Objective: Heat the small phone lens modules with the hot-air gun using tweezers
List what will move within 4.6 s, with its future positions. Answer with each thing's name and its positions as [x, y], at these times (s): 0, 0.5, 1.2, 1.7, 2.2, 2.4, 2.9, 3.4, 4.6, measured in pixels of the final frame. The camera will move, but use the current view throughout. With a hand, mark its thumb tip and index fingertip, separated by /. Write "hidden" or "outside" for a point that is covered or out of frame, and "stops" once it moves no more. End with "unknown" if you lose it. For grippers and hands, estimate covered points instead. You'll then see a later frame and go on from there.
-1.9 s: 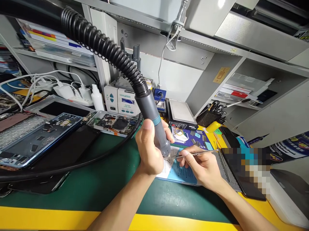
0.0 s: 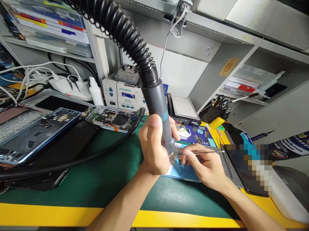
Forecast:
grey hot-air gun with black hose: [161, 116] [157, 113] [153, 110] [166, 115] [198, 101] [186, 105] [168, 99] [168, 103] [174, 108]
metal tweezers: [197, 153] [199, 151] [196, 147] [199, 149] [202, 148] [204, 145] [212, 135] [195, 141] [191, 142]
left hand: [151, 114]/[174, 128] [146, 111]/[171, 124] [140, 110]/[173, 126] [158, 113]/[179, 130] [194, 95]/[203, 119] [177, 101]/[195, 120] [157, 94]/[182, 117] [155, 99]/[188, 121] [162, 103]/[184, 121]
right hand: [184, 152]/[181, 159] [188, 149]/[185, 161] [187, 143]/[187, 161] [193, 145]/[191, 164] [204, 140]/[187, 155] [210, 136]/[187, 147] [217, 127]/[197, 139] [195, 137]/[183, 149] [187, 139]/[185, 154]

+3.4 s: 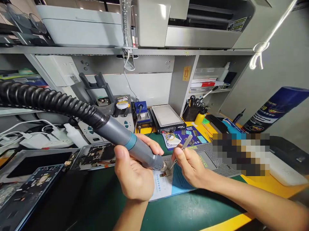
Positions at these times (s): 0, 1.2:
grey hot-air gun with black hose: [131, 141] [140, 140]
left hand: [116, 144]/[155, 148] [126, 143]/[156, 145]
right hand: [177, 149]/[174, 162] [172, 153]/[176, 167]

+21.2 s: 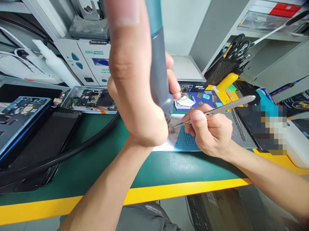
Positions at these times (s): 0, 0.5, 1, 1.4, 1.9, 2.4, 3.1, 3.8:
metal tweezers: [212, 112] [207, 115] [201, 114] [209, 112] [201, 121] [202, 116] [205, 118] [205, 117]
small phone lens module: [171, 128] [172, 129] [174, 133] [179, 137] [179, 137] [177, 134] stops
right hand: [193, 114]/[190, 133] [195, 113]/[187, 133] [193, 110]/[185, 130] [201, 110]/[190, 128] [194, 120]/[190, 141] [194, 112]/[187, 132] [197, 115]/[189, 137] [196, 115]/[190, 136]

